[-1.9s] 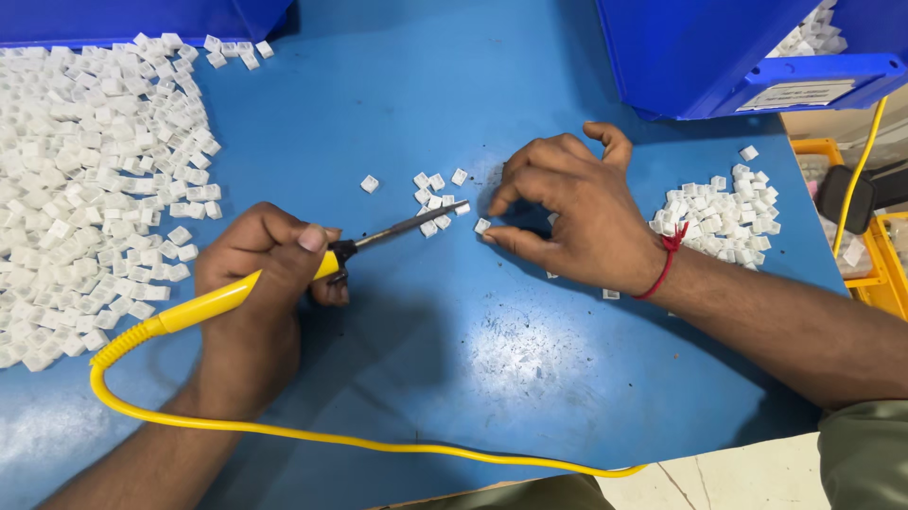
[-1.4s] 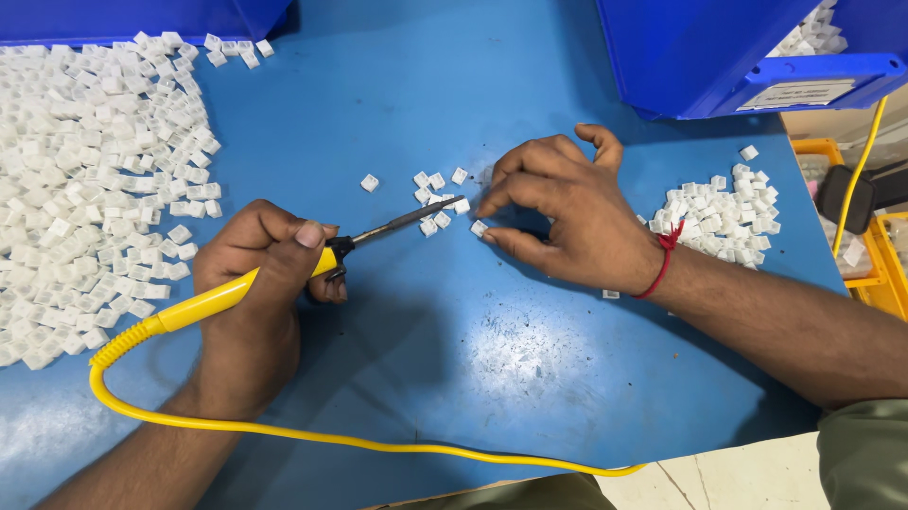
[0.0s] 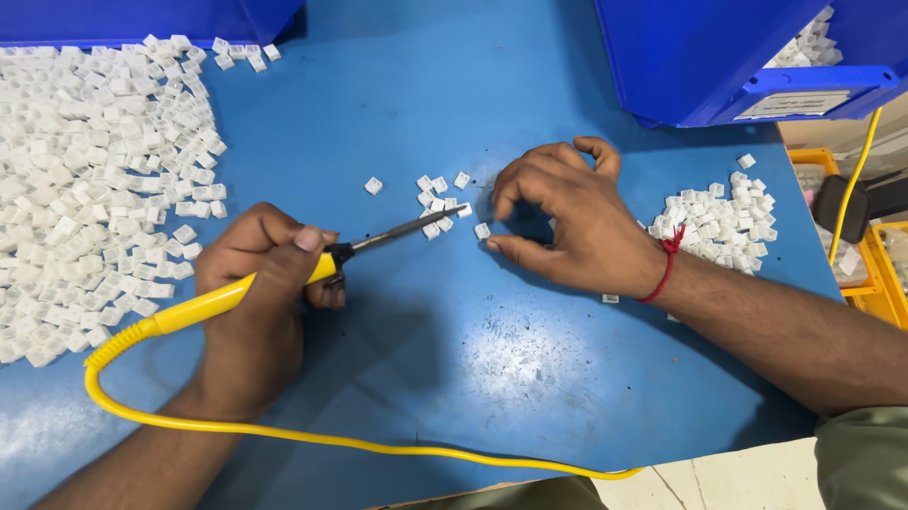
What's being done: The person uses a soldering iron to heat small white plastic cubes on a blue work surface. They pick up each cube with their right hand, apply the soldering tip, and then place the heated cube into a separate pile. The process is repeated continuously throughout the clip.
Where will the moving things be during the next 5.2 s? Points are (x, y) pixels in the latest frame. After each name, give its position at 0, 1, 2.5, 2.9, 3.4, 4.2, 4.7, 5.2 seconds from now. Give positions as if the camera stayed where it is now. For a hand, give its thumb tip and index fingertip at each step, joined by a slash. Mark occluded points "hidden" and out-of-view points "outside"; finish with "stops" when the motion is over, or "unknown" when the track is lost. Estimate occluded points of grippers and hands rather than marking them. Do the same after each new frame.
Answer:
yellow soldering iron: (291, 278) (288, 271) (293, 277) (309, 287) (313, 286) (294, 276) (292, 277) (310, 284)
left hand: (308, 236)/(321, 255) (306, 228)/(315, 249) (312, 233)/(321, 255) (339, 250)/(343, 271) (340, 249)/(348, 269) (315, 235)/(328, 255) (314, 234)/(327, 254) (338, 248)/(346, 268)
right hand: (493, 251)/(503, 220) (549, 248)/(530, 222) (492, 244)/(483, 228) (494, 243)/(488, 225) unknown

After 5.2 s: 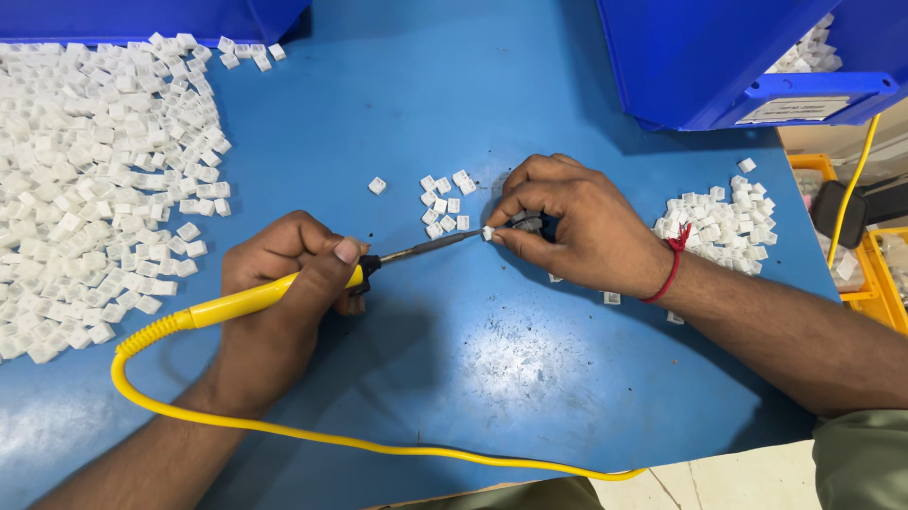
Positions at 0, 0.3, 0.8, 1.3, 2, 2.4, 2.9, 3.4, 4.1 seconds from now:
yellow soldering iron: (318, 285) (316, 288) (295, 273) (299, 274) (312, 280) (318, 282) (311, 280) (303, 274) (304, 275)
left hand: (346, 249)/(352, 269) (346, 250)/(351, 275) (311, 231)/(325, 254) (316, 231)/(330, 254) (337, 241)/(348, 261) (351, 246)/(353, 266) (337, 238)/(344, 265) (323, 235)/(335, 255) (327, 235)/(339, 255)
right hand: (498, 245)/(496, 230) (497, 244)/(494, 229) (497, 267)/(489, 210) (504, 232)/(495, 216) (497, 238)/(493, 223) (499, 238)/(495, 224) (498, 239)/(501, 225) (495, 246)/(504, 227) (504, 238)/(499, 225)

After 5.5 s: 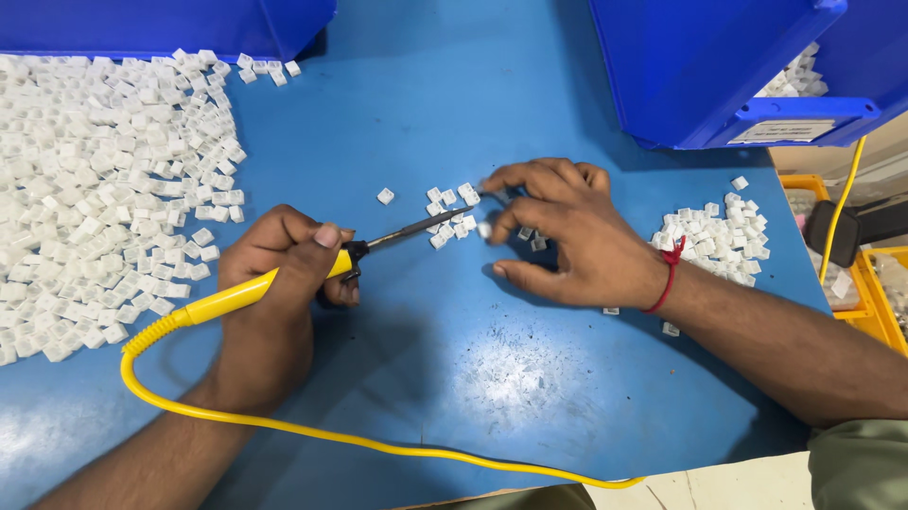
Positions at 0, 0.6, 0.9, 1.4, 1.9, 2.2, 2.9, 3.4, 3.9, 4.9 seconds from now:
yellow soldering iron: (308, 275) (310, 276) (316, 283) (325, 291) (312, 285) (311, 281) (311, 279) (312, 287) (323, 289) (307, 278)
left hand: (326, 235)/(338, 255) (331, 235)/(343, 257) (344, 245)/(350, 263) (359, 254)/(358, 277) (341, 244)/(349, 266) (336, 241)/(346, 260) (336, 240)/(345, 258) (341, 246)/(345, 270) (356, 251)/(355, 275) (328, 237)/(340, 258)
right hand: (502, 276)/(501, 247) (500, 244)/(494, 234) (496, 249)/(490, 234) (497, 246)/(489, 235) (494, 260)/(499, 230) (493, 255)/(503, 239) (493, 254)/(489, 227) (497, 249)/(497, 239) (498, 251)/(499, 240) (518, 239)/(517, 223)

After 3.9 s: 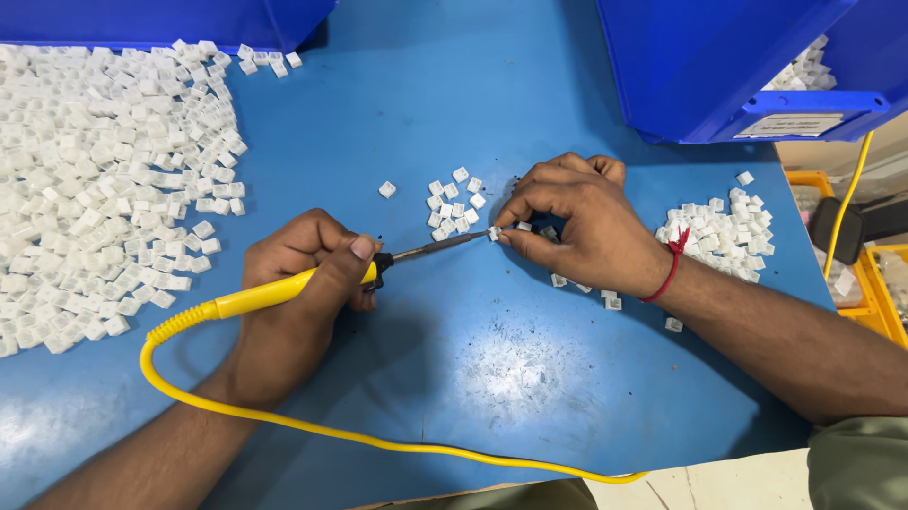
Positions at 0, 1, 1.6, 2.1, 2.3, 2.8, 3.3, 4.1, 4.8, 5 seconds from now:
yellow soldering iron: (331, 282) (314, 271) (315, 274) (326, 283) (325, 283) (312, 276) (316, 277) (327, 281) (225, 226) (180, 211)
small white plastic cube: hidden (520, 221) (489, 232) (490, 231) (489, 230) (492, 233) (492, 235) (493, 232) hidden hidden
left hand: (364, 244)/(363, 268) (336, 230)/(347, 252) (338, 235)/(345, 256) (355, 243)/(356, 271) (355, 243)/(356, 270) (338, 235)/(342, 258) (341, 237)/(345, 261) (361, 246)/(356, 271) (245, 195)/(244, 202) (206, 173)/(199, 177)
right hand: (505, 245)/(506, 235) (525, 234)/(524, 218) (498, 248)/(495, 231) (501, 242)/(498, 231) (499, 242)/(497, 234) (503, 245)/(499, 226) (500, 246)/(498, 234) (499, 243)/(499, 231) (475, 275)/(487, 165) (455, 281)/(477, 162)

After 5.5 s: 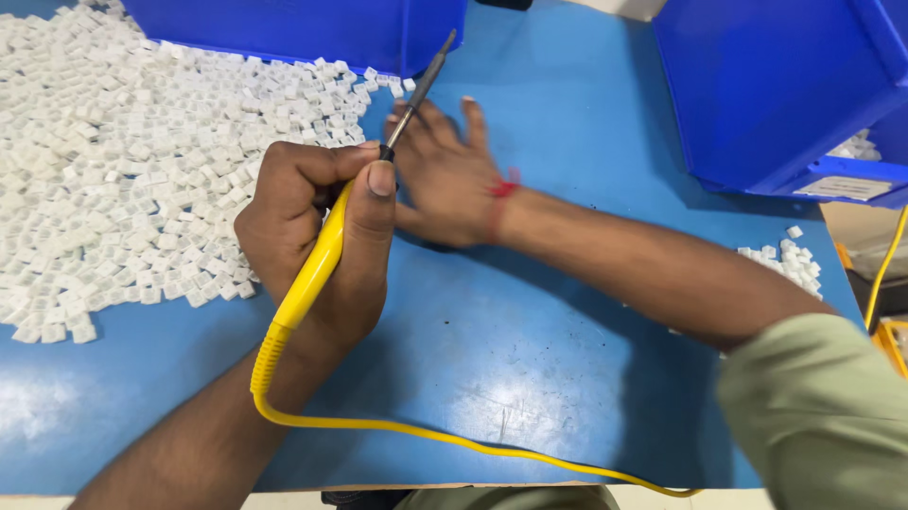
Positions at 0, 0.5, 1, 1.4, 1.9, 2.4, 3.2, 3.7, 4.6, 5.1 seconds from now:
yellow soldering iron: (355, 195) (343, 287) (358, 266) (395, 259) (428, 231) (409, 242) (425, 256) (416, 238) (428, 250) (410, 233)
small white plastic cube: hidden hidden hidden hidden (565, 242) (563, 235) (564, 234) (565, 231) (566, 229) (567, 186)
handful of white plastic cubes: hidden (583, 259) (622, 249) (597, 227) (629, 230) (639, 219) stops
left hand: (383, 167)/(359, 169) (358, 253)/(350, 253) (365, 230)/(364, 233) (403, 223)/(405, 228) (444, 195)/(446, 207) (424, 209)/(427, 234) (447, 223)/(444, 249) (434, 203)/(435, 228) (451, 217)/(447, 245) (427, 199)/(432, 222)
right hand: (376, 207)/(393, 125) (658, 306)/(668, 201) (612, 302)/(588, 209) (564, 249)/(555, 216) (580, 251)/(566, 225) (567, 249)/(564, 232) (569, 248)/(565, 234) (567, 244)/(571, 229) (570, 242)/(569, 230) (569, 250)/(573, 220)

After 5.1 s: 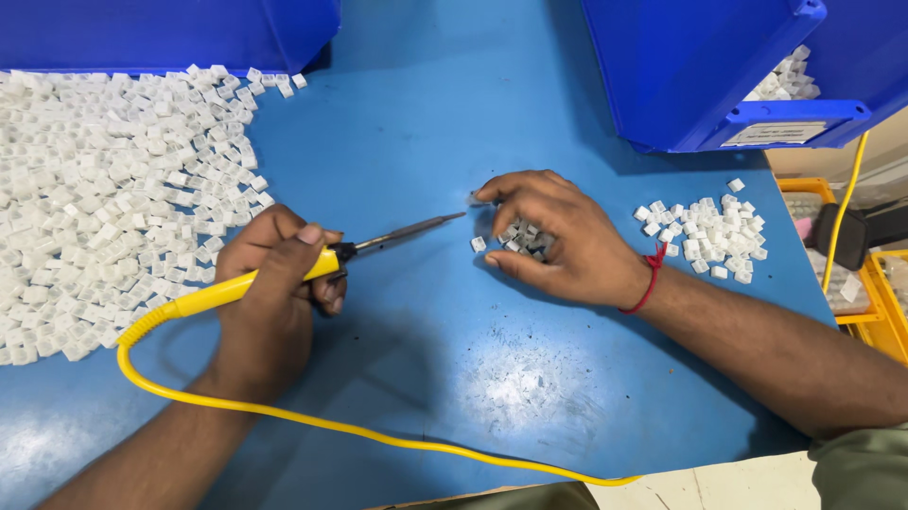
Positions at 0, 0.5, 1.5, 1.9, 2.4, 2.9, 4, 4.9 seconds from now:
yellow soldering iron: (295, 273) (293, 270) (293, 268) (305, 279) (326, 290) (315, 282) (316, 289) (318, 290)
small white plastic cube: (474, 198) (385, 167) stops
small white plastic cube: (478, 244) (500, 231) (486, 246) stops
left hand: (310, 234)/(323, 256) (306, 229)/(323, 250) (305, 227)/(322, 249) (326, 242)/(334, 265) (357, 254)/(358, 277) (338, 245)/(347, 269) (343, 251)/(344, 279) (346, 250)/(344, 281)
right hand: (487, 265)/(487, 233) (503, 247)/(506, 224) (491, 269)/(491, 238) (500, 258)/(493, 247) (505, 257)/(496, 248) (497, 262)/(496, 244) stops

